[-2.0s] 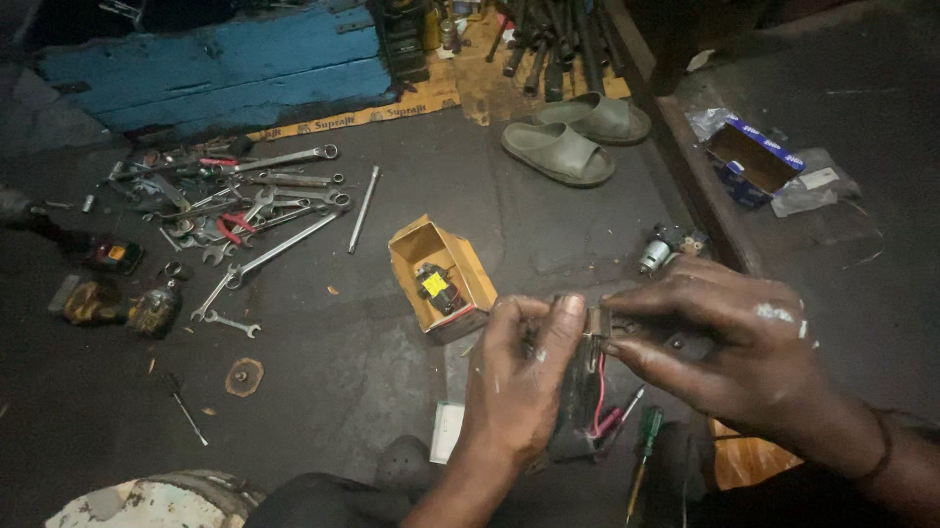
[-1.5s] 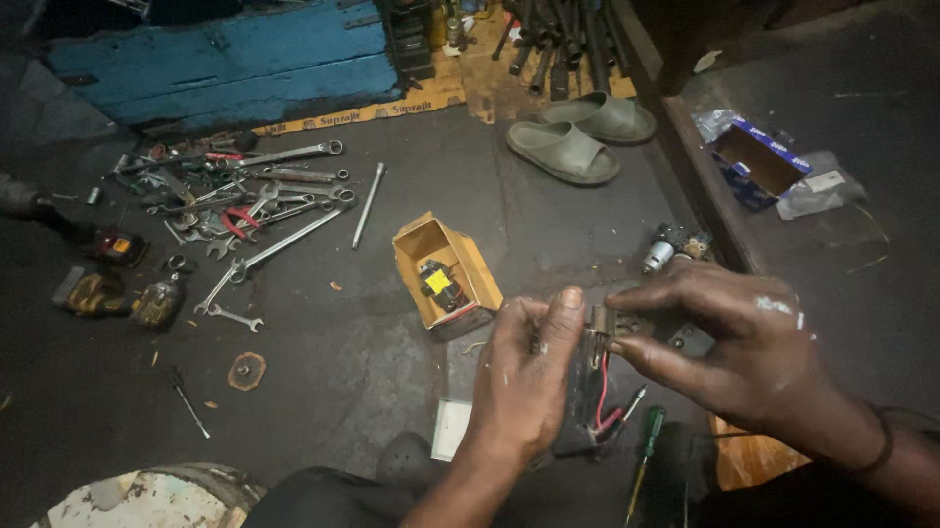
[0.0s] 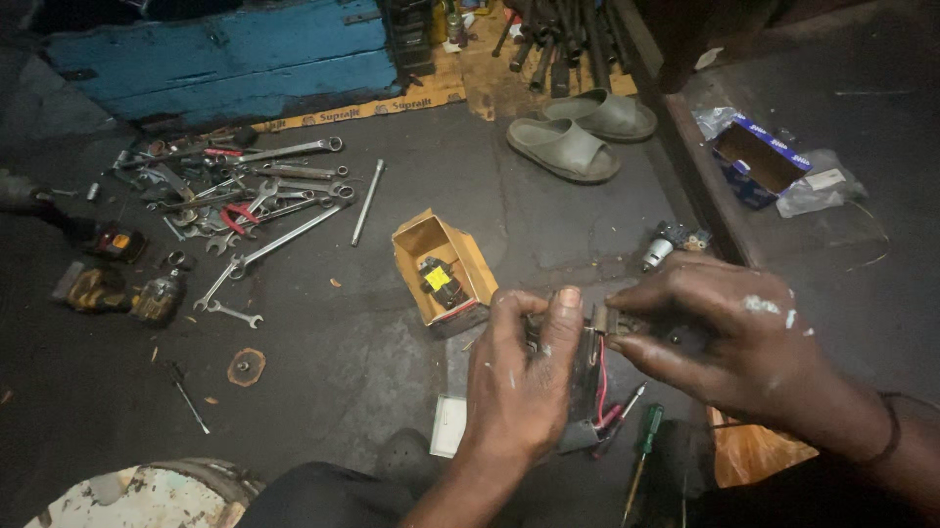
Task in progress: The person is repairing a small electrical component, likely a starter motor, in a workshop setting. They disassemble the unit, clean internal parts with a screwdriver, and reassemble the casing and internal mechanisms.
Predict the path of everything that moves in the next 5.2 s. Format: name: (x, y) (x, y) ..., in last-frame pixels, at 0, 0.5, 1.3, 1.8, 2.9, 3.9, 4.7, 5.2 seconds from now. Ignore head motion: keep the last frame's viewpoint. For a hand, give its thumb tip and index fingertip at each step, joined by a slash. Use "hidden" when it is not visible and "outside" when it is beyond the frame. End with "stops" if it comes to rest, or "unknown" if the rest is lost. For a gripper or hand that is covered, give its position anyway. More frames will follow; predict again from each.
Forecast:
grey cylindrical electric motor with red wire: (582, 381) (574, 385) (542, 357) (530, 355) (545, 378) (560, 371) stops
black plastic pump head housing: (676, 334) (659, 351) (629, 382) hidden hidden (669, 380) (670, 368) hidden
left hand: (572, 294)/(544, 311) (570, 295)/(537, 307) (494, 273)/(542, 300) (475, 275)/(537, 315) (491, 299)/(560, 298) (517, 300)/(563, 296) (529, 319)/(569, 303) (546, 331)/(557, 300)
right hand: (625, 358)/(626, 316) (615, 358)/(616, 321) (593, 389)/(576, 332) (607, 432)/(584, 409) (606, 347)/(595, 321) (636, 340)/(624, 299) (633, 350)/(621, 305) (625, 347)/(621, 311)

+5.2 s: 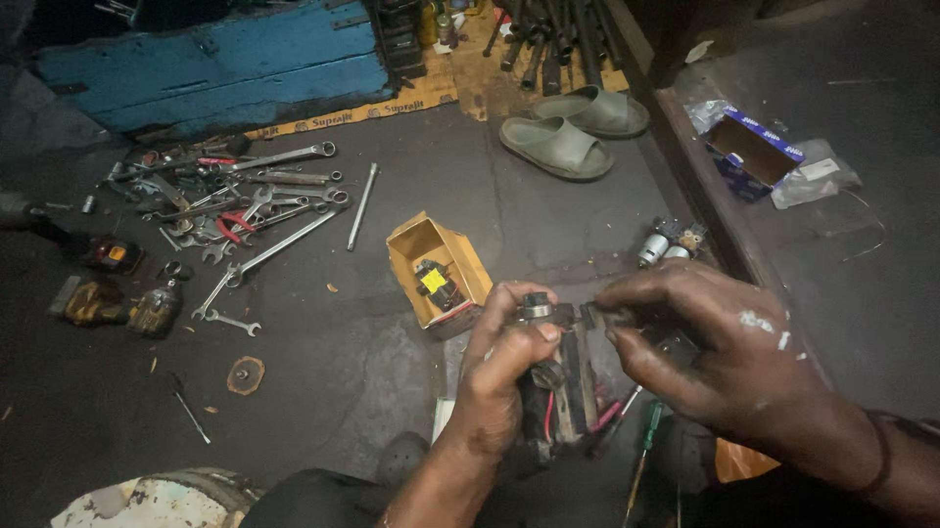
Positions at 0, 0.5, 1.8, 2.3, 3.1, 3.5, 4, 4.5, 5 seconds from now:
grey cylindrical electric motor with red wire: (558, 378) (556, 380) (560, 383) (557, 380) (562, 382) (560, 386) (557, 380) (552, 357) (549, 363)
black plastic pump head housing: hidden hidden (680, 336) (681, 332) (678, 331) (676, 337) (674, 346) (672, 354) hidden
left hand: (540, 332)/(551, 300) (537, 328)/(559, 304) (527, 321)/(561, 306) (520, 314)/(561, 304) (521, 307)/(567, 308) (520, 309)/(563, 311) (538, 316)/(559, 304) (573, 351)/(549, 294) (549, 343)/(539, 290)
right hand: (620, 346)/(615, 310) (625, 342)/(606, 291) (626, 340)/(610, 309) (622, 339)/(610, 306) (620, 336)/(609, 297) (614, 345)/(598, 318) (633, 326)/(617, 296) (624, 326)/(614, 296) (621, 345)/(606, 299)

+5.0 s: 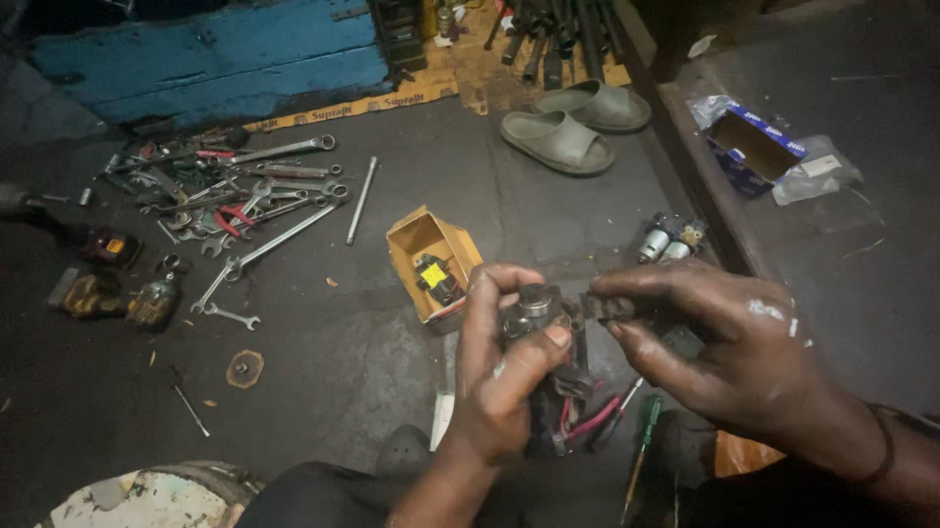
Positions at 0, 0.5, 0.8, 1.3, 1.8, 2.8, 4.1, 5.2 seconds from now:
grey cylindrical electric motor with red wire: (549, 358) (550, 360) (553, 361) (557, 362) (554, 369) (547, 374) (561, 352) (534, 324)
black plastic pump head housing: hidden hidden hidden hidden hidden hidden (667, 350) (654, 326)
left hand: (550, 338)/(540, 285) (558, 343)/(545, 287) (561, 341)/(547, 287) (565, 346)/(551, 288) (555, 336)/(545, 287) (509, 279)/(563, 300) (517, 327)/(532, 252) (594, 379)/(500, 225)
right hand: (621, 340)/(607, 294) (619, 339)/(610, 291) (614, 340)/(603, 299) (625, 338)/(612, 299) (624, 339)/(607, 303) (612, 386)/(592, 320) (617, 342)/(607, 294) (607, 316)/(598, 289)

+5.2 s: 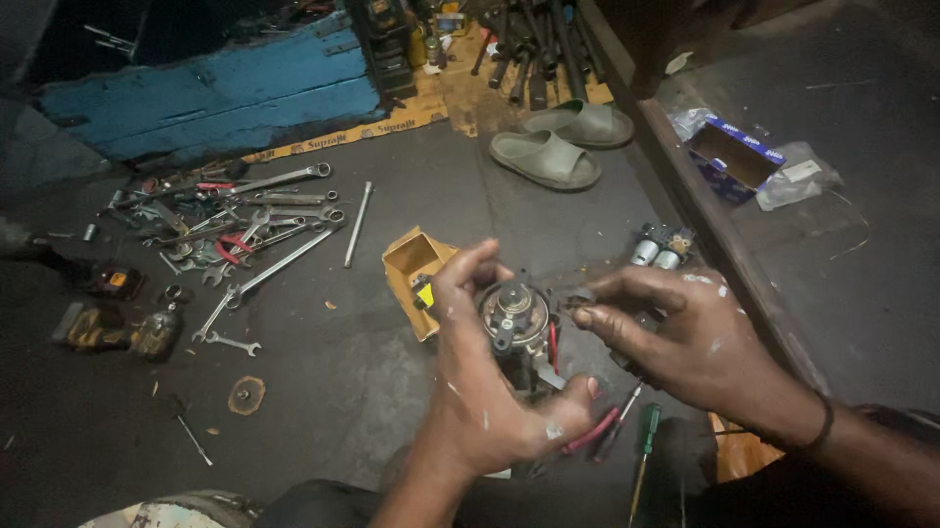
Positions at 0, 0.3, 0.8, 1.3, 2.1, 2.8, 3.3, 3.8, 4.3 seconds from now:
grey cylindrical electric motor with red wire: (521, 337) (526, 340) (528, 338) (528, 339) (527, 336) (483, 331) (461, 324) (482, 316) (477, 327)
black plastic pump head housing: (639, 334) (642, 336) (640, 335) (642, 335) (646, 344) (701, 311) (677, 303) (684, 285) (662, 273)
left hand: (579, 388)/(481, 244) (586, 391)/(487, 247) (589, 391)/(488, 243) (589, 391)/(488, 243) (590, 382)/(483, 241) (447, 277)/(453, 281) (380, 277)/(430, 276) (416, 273)/(454, 268) (466, 274)/(472, 269)
right hand: (593, 327)/(584, 300) (592, 322)/(581, 300) (596, 323)/(587, 301) (600, 325)/(591, 302) (600, 328)/(592, 307) (701, 196)/(666, 233) (667, 218)/(617, 260) (691, 194)/(643, 231) (725, 229)/(646, 216)

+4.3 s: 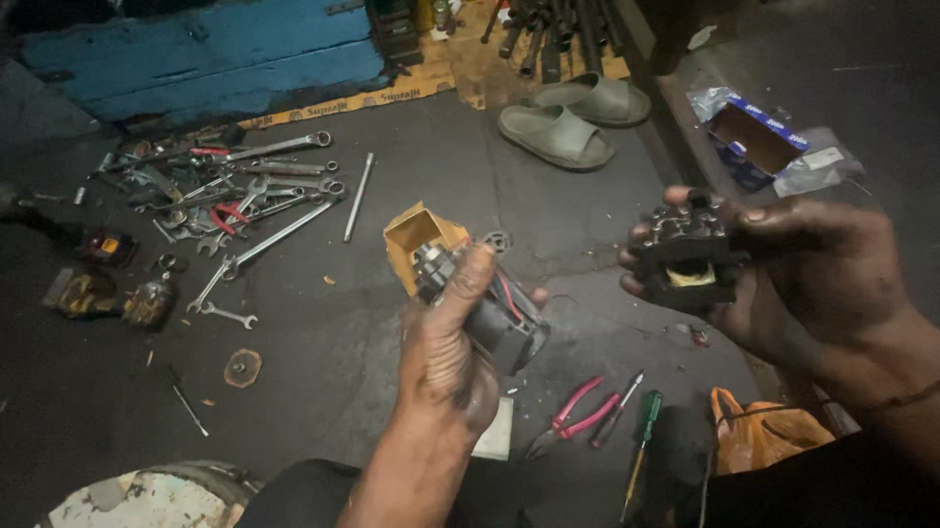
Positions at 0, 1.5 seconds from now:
grey cylindrical electric motor with red wire: (488, 308) (531, 308)
left hand: (480, 252)/(483, 247) (601, 319)/(548, 261)
right hand: (761, 213)/(673, 197) (733, 178)/(662, 198)

